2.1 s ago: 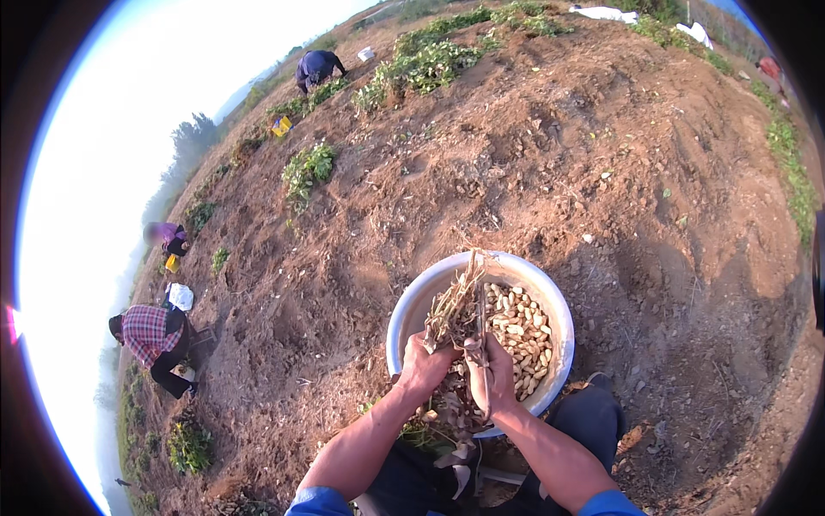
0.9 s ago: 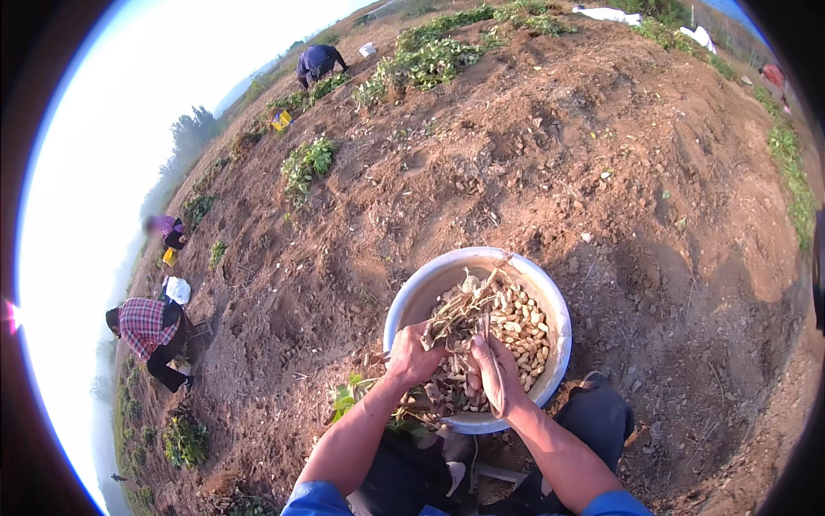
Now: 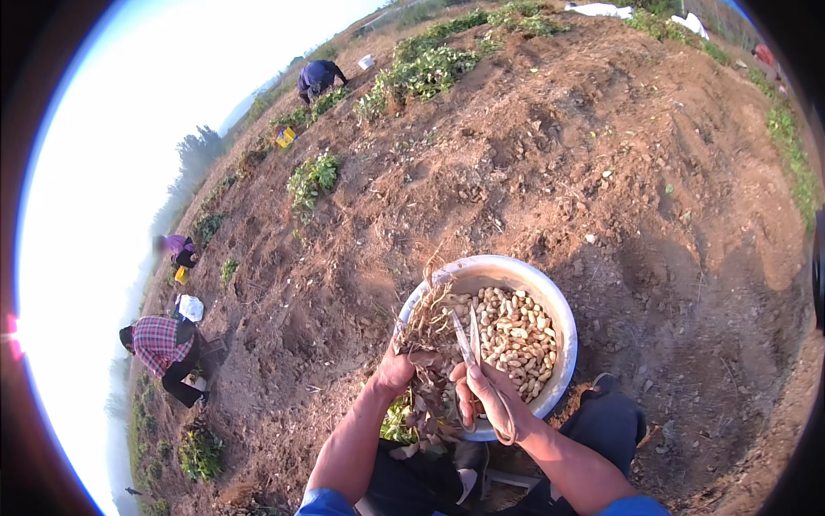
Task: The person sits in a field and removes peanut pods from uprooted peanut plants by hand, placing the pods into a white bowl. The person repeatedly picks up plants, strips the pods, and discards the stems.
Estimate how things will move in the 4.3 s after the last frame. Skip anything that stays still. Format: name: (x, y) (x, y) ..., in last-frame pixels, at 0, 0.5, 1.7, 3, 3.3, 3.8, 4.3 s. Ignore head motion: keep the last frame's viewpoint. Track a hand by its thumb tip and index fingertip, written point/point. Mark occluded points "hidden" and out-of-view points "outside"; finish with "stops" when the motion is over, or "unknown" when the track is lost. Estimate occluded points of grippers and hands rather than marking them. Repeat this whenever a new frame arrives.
metal scissors: (473, 362) (472, 369) (481, 358) (492, 357) (485, 359) (491, 369) (490, 358)
peanut plant with few pods: (415, 346) (412, 347) (418, 360) (418, 366) (403, 369) (394, 370) (361, 361)
left hand: (437, 357)/(437, 335) (435, 359)/(436, 330) (433, 378)/(442, 349) (430, 384)/(434, 371) (414, 385)/(422, 359) (399, 379)/(402, 361) (367, 377)/(374, 360)
right hand: (472, 367)/(454, 381) (456, 383)/(467, 388) (463, 358)/(475, 372) (479, 369)/(478, 385) (474, 378)/(471, 377) (478, 380)/(484, 388) (479, 368)/(484, 381)

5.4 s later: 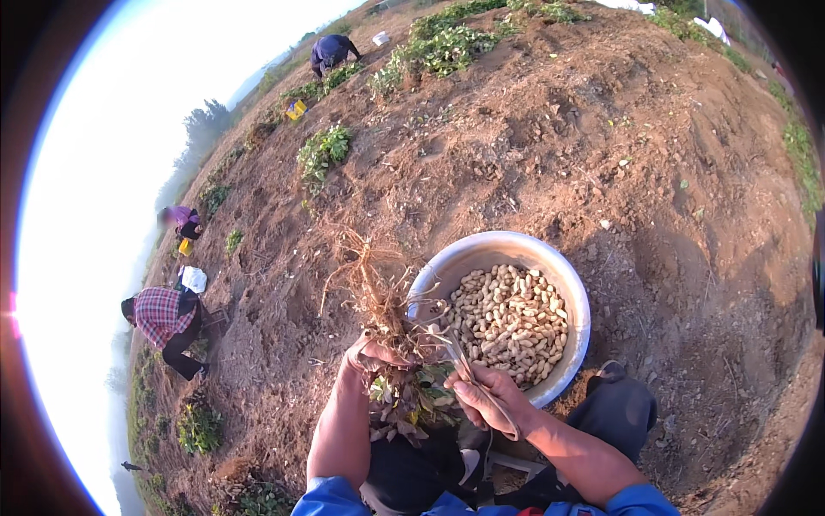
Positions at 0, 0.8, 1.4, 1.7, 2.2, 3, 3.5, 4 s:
metal scissors: (465, 369) (495, 336) (490, 351) (483, 350) (487, 355) (487, 356) (496, 361) (487, 358)
peanut plant with few pods: (393, 341) (402, 351) (404, 338) (411, 338) (421, 332) (416, 331) (428, 349) (406, 340)
left hand: (399, 364)/(410, 342) (406, 375)/(420, 343) (414, 361)/(427, 322) (425, 364)/(438, 328) (435, 357)/(446, 322) (429, 355)/(438, 328) (433, 372)/(443, 354) (418, 363)/(426, 345)
right hand: (458, 384)/(450, 389) (492, 341)/(479, 360) (484, 359)/(491, 343) (480, 360)/(487, 343) (470, 360)/(475, 362) (471, 357)/(478, 367) (480, 371)/(472, 359) (471, 364)/(480, 374)

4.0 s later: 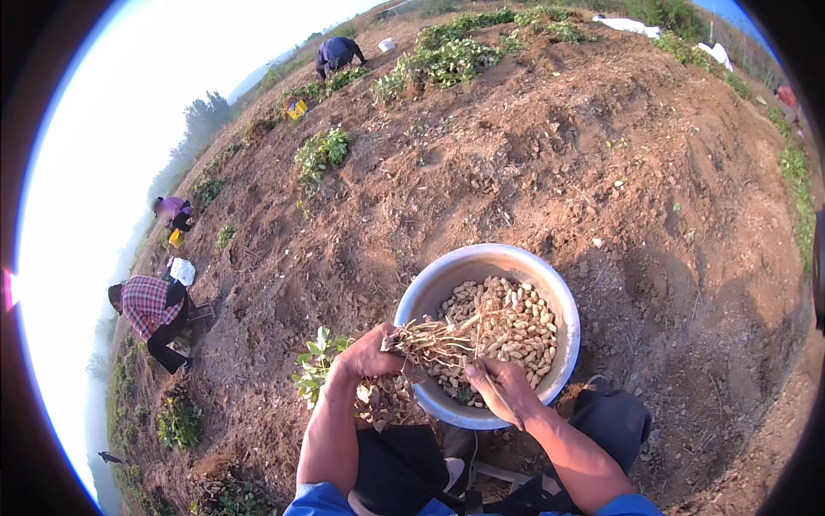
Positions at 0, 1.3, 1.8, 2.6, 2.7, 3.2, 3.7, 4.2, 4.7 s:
metal scissors: (480, 366) (558, 335) (580, 323) (750, 359) (758, 370) (700, 380) (734, 385) (718, 390) (672, 360)
peanut plant with few pods: (397, 346) (343, 376) outside (373, 224) (392, 223) (415, 250) stops
left hand: (410, 369)/(418, 352) (351, 380)/(342, 370) (327, 512)/(321, 503) (355, 344)/(357, 341) (364, 358)/(365, 356) (384, 366)/(380, 370) (379, 358)/(376, 354) (373, 339)/(370, 346) (382, 375)/(382, 370)
right hand: (464, 371)/(471, 382) (552, 329)/(539, 332) (577, 317)/(565, 316) (737, 365)/(748, 349) (732, 375)/(755, 354) (703, 351)/(690, 352) (730, 384)/(716, 383) (716, 387)/(712, 377) (657, 366)/(667, 347)

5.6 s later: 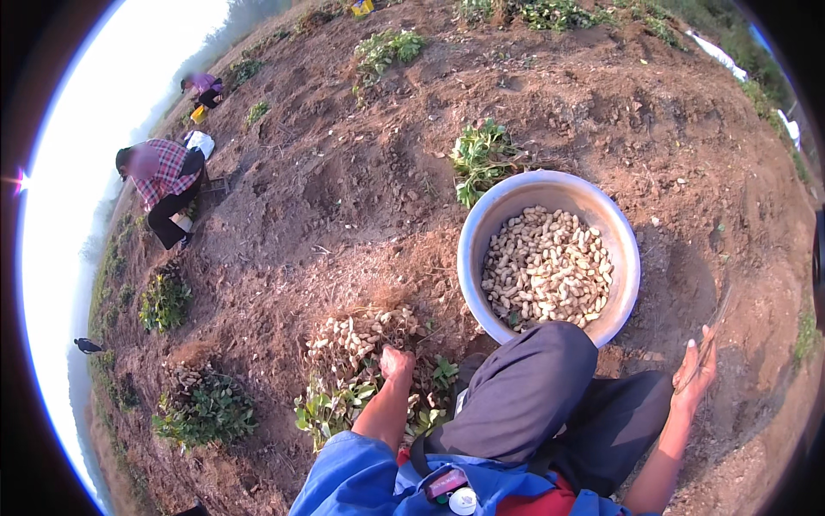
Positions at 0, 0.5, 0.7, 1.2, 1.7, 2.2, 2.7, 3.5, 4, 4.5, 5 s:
metal scissors: (706, 346) (709, 343) (709, 336) (702, 325) (729, 358) (723, 353) (713, 330) (652, 272) (590, 282) (571, 275) (560, 281)
leafy peanut plant with many pods: (376, 364) (329, 336) (301, 320) (337, 275) (374, 298) (357, 285) (369, 299) (237, 192) (544, 218) (560, 220) (543, 205)
left hand: (408, 355)/(394, 353) (324, 339)/(327, 332) (288, 318)/(294, 303) (338, 269)/(335, 266) (396, 291)/(383, 287) (370, 277)/(364, 266) (382, 290)/(377, 279) (256, 184)/(242, 152) (562, 228)/(556, 184) (584, 235)/(583, 204) (561, 216)/(564, 201)
right hand: (694, 340)/(706, 325) (696, 341)/(706, 327) (694, 337)/(705, 323) (687, 328)/(699, 313) (717, 355)/(726, 346) (714, 346)/(725, 337) (704, 327)/(717, 318) (631, 277)/(628, 267) (567, 275)/(574, 271) (542, 272)/(553, 274) (548, 278)/(547, 268)

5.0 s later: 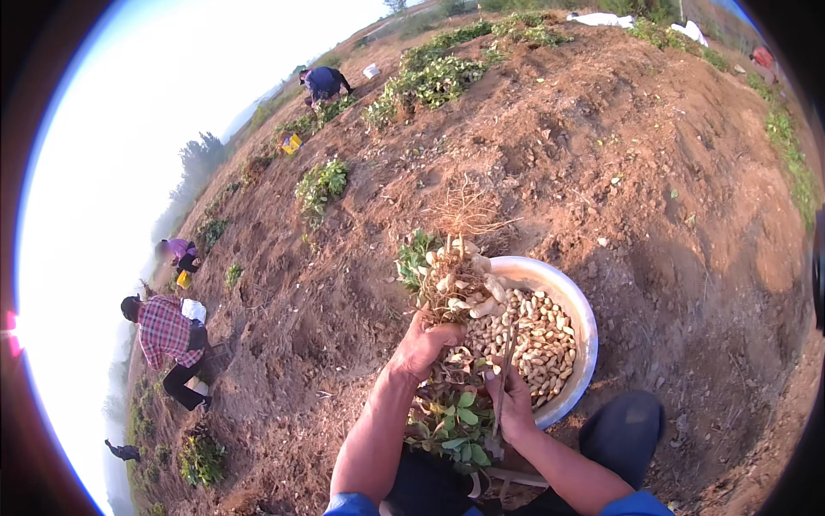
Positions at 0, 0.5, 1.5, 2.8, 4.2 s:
metal scissors: (504, 370) (501, 380) (522, 344) (518, 352) (510, 369)
leafy peanut plant with many pods: (446, 325) (424, 325) (472, 349) (473, 357) (467, 367)
left hand: (464, 328)/(466, 309) (444, 321)/(429, 308) (491, 352)/(484, 332) (490, 358)/(492, 340) (473, 369)/(478, 358)
right hand: (488, 375)/(489, 363) (491, 390)/(479, 389) (517, 351)/(497, 364) (515, 352)/(504, 376) (498, 365)/(489, 364)

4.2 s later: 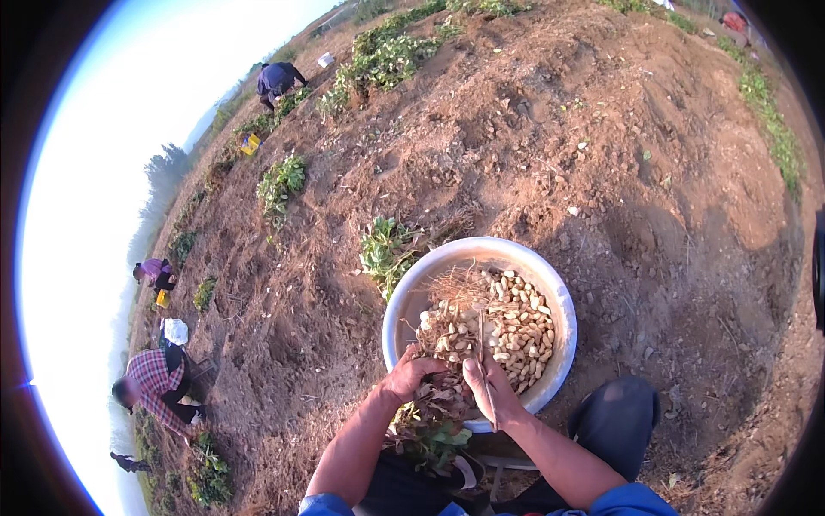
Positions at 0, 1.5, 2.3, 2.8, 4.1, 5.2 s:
metal scissors: (482, 361) (484, 363) (482, 369) (489, 366) (460, 381) (476, 363)
leafy peanut plant with many pods: (438, 361) (430, 360) (435, 366) (437, 369) (400, 357) (424, 377)
left hand: (444, 363)/(449, 350) (434, 356)/(443, 345) (437, 365)/(451, 353) (440, 372)/(455, 352) (392, 346)/(417, 324) (405, 366)/(426, 333)
right hand: (468, 360)/(459, 358) (492, 356)/(464, 381) (464, 384)/(474, 364) (478, 368)/(462, 356) (457, 392)/(453, 407) (469, 374)/(459, 351)

